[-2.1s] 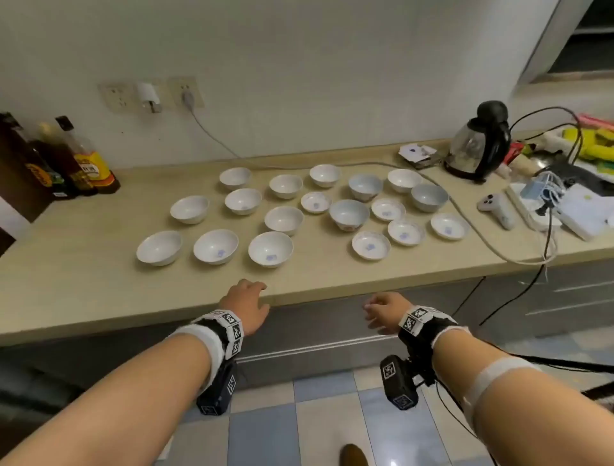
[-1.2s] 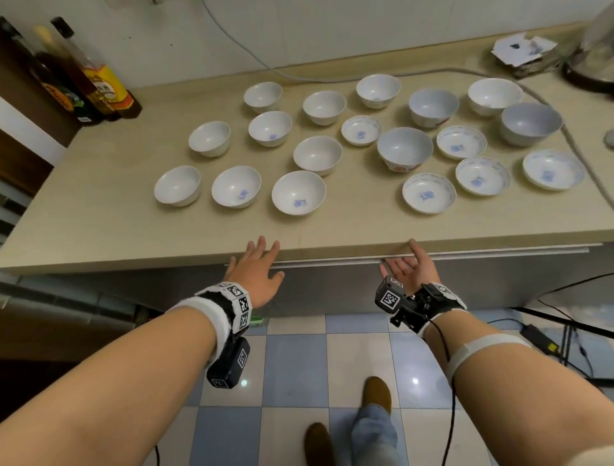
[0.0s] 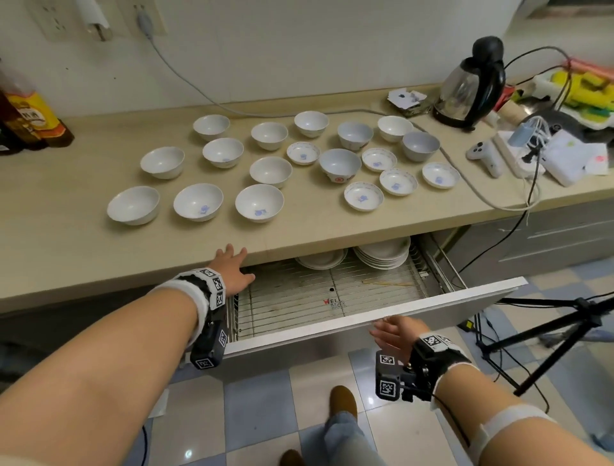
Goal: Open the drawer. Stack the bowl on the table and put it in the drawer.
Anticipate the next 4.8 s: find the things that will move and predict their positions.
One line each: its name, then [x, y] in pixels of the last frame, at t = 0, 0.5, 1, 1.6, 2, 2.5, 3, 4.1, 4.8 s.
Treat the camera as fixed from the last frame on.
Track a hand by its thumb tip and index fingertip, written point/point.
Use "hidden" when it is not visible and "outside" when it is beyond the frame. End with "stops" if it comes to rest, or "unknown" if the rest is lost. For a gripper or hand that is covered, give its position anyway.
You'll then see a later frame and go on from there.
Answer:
drawer with wire dish rack: [355, 303] [330, 318] stops
white bowl: [133, 206] [133, 206] [133, 206] [133, 206] [133, 206] [148, 204] [221, 201] [227, 240] [268, 306]
white bowl with blue motif: [199, 203] [199, 203] [200, 203] [140, 181] [131, 201] [144, 199] [224, 201] [225, 244] [268, 306]
white bowl with blue motif: [259, 203] [259, 203] [259, 204] [272, 157] [271, 166] [268, 169] [220, 167] [215, 232] [265, 298]
white bowl: [271, 172] [271, 172] [271, 172] [271, 172] [271, 172] [266, 176] [217, 173] [221, 234] [265, 299]
left hand: [252, 275]/[243, 248] [242, 236]/[233, 244] [193, 214]/[190, 218] [127, 199]/[124, 192] [115, 216]/[116, 209] [132, 216]/[130, 205] [200, 191]/[204, 191] [204, 240]/[195, 232] [211, 334]/[214, 337]
right hand: [385, 320]/[378, 324] [318, 211]/[314, 213] [280, 202]/[280, 199] [293, 160]/[292, 157] [292, 170]/[291, 164] [281, 174]/[282, 174] [243, 164]/[235, 162] [233, 228]/[217, 224] [281, 295]/[271, 297]

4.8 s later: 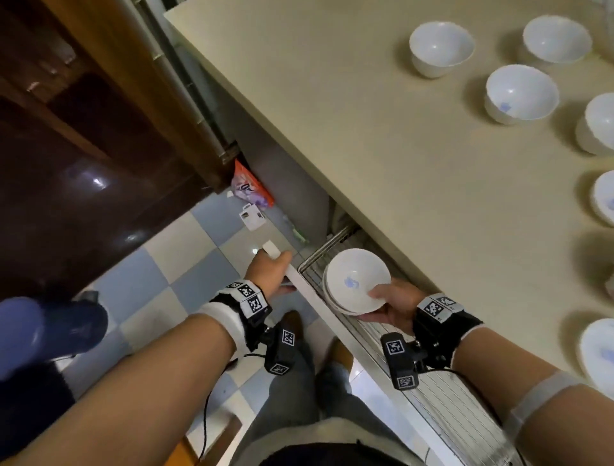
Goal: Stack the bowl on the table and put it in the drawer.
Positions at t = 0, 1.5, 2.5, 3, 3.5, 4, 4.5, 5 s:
white bowl with blue motif: [358, 280] [333, 272] stops
left hand: [289, 254]/[290, 258] [285, 260]/[283, 268] outside/[606, 247] outside outside outside outside outside
right hand: [370, 299]/[363, 284] [360, 279]/[363, 280] outside outside outside outside outside outside

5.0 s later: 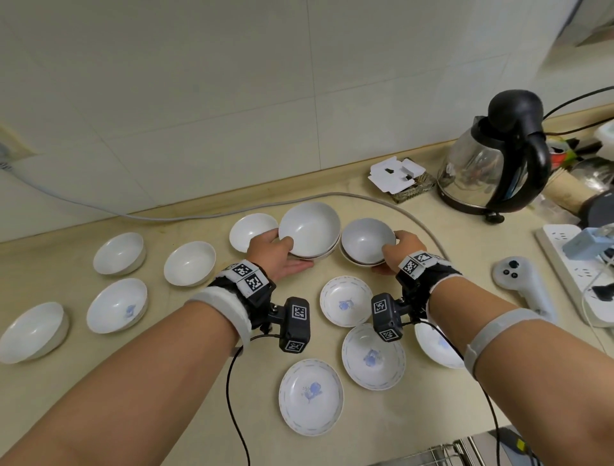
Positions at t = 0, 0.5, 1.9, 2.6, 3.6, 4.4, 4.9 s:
pale blue-grey bowl: [313, 248] [297, 287] [265, 309] outside hidden hidden hidden
pale blue-grey bowl with red pattern: [309, 229] [295, 272] [266, 301] outside hidden hidden hidden
white bowl with blue motif: [365, 257] [304, 249] [261, 295] outside hidden hidden hidden
grey bowl: [368, 240] [311, 228] [262, 273] outside outside outside outside
left hand: [295, 250]/[295, 234] [280, 283]/[283, 263] [249, 296]/[251, 270] outside outside outside outside
right hand: [387, 251]/[388, 237] [339, 231]/[332, 213] [284, 268]/[288, 267] outside outside outside outside

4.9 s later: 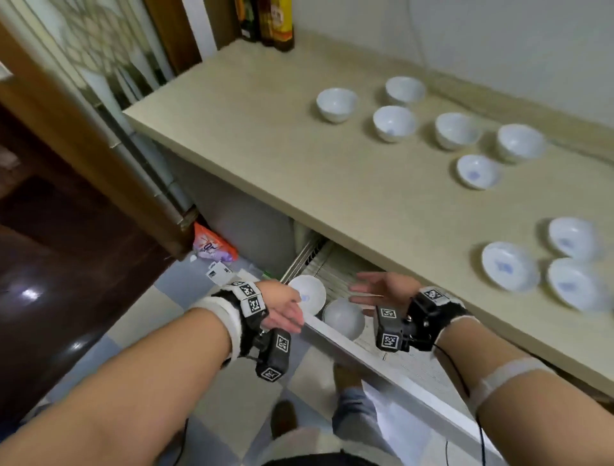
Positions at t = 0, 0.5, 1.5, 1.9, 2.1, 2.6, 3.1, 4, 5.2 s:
white bowl: [337, 104] [337, 104] [337, 104] [337, 104] [337, 104] [339, 106] [390, 129] [421, 140] [419, 141]
white bowl with blue motif: [394, 123] [394, 123] [384, 83] [335, 88] [336, 96] [341, 102] [393, 126] [420, 140] [417, 143]
white bowl: [405, 90] [405, 90] [405, 90] [405, 90] [405, 90] [403, 99] [409, 108] [421, 135] [419, 139]
white bowl: [457, 131] [457, 131] [447, 107] [432, 99] [424, 95] [407, 86] [416, 96] [427, 121] [422, 131]
white bowl with blue motif: [520, 142] [520, 142] [520, 142] [520, 142] [520, 142] [520, 142] [520, 142] [519, 141] [425, 120]
left hand: [301, 299]/[300, 315] [361, 161]/[360, 166] [366, 95]/[372, 88] [318, 97]/[324, 90] [316, 102]/[323, 97] [322, 109]/[329, 98] [387, 116]/[390, 115] [411, 129]/[411, 125] [410, 130]/[411, 122]
right hand: [368, 280]/[359, 279] [444, 185]/[436, 187] [443, 121]/[456, 124] unknown

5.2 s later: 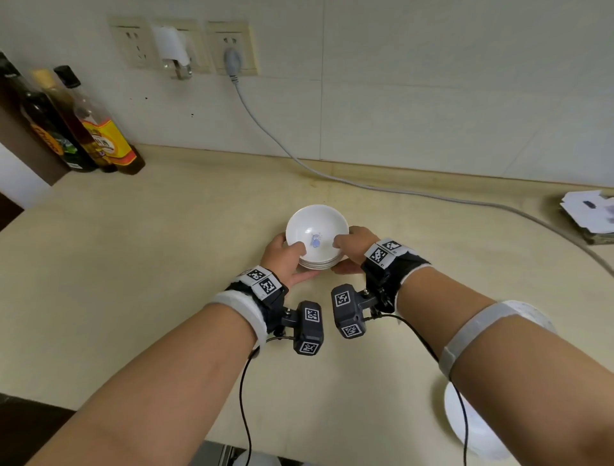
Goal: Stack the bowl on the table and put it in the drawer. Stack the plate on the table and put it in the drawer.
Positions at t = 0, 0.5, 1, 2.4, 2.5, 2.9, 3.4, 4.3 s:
white bowl with blue motif: [317, 233] [288, 330] outside outside outside outside stops
small white plate with blue motif: [472, 423] [472, 423] [472, 423] [472, 423] [472, 423] [472, 423] [472, 423] [439, 368]
left hand: [304, 252]/[302, 235] [264, 346]/[264, 319] outside outside outside outside outside [470, 423]/[439, 383]
right hand: [335, 245]/[336, 241] [306, 348]/[289, 322] outside outside outside outside outside outside

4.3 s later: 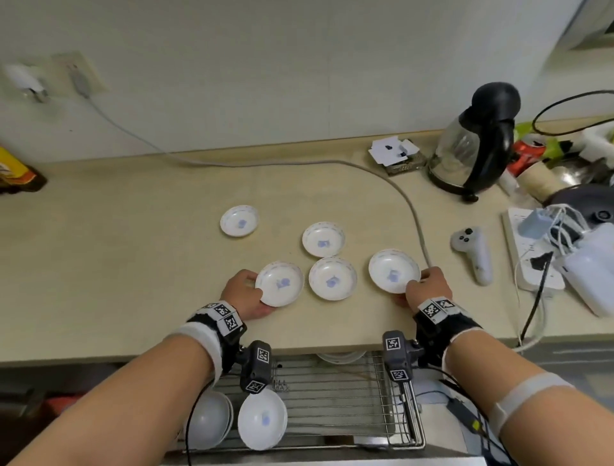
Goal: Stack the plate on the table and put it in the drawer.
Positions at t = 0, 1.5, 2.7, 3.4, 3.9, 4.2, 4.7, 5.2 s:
small white plate with blue motif: [239, 221] [250, 227] hidden hidden hidden hidden hidden hidden
small white plate with blue motif: [279, 283] [258, 223] [311, 262] [261, 394] [321, 392] hidden hidden hidden
small white plate with blue motif: [332, 278] [321, 240] [308, 253] [248, 406] [312, 400] hidden hidden hidden
small white plate with blue motif: [394, 271] [321, 234] [307, 247] [246, 404] [310, 398] [321, 404] [319, 411] [316, 410]
left hand: [272, 303]/[259, 285] [236, 231]/[239, 219] [289, 256]/[291, 239] [182, 446]/outside [234, 446]/[220, 450] [234, 445]/[225, 447] [235, 451]/[228, 449] [234, 446]/[216, 453]
right hand: [417, 288]/[422, 279] [344, 246]/[343, 237] [325, 249]/[327, 247] [267, 399]/[253, 392] [333, 402]/[319, 388] [340, 403]/[332, 394] [330, 404]/[329, 396] [329, 393]/[329, 387]

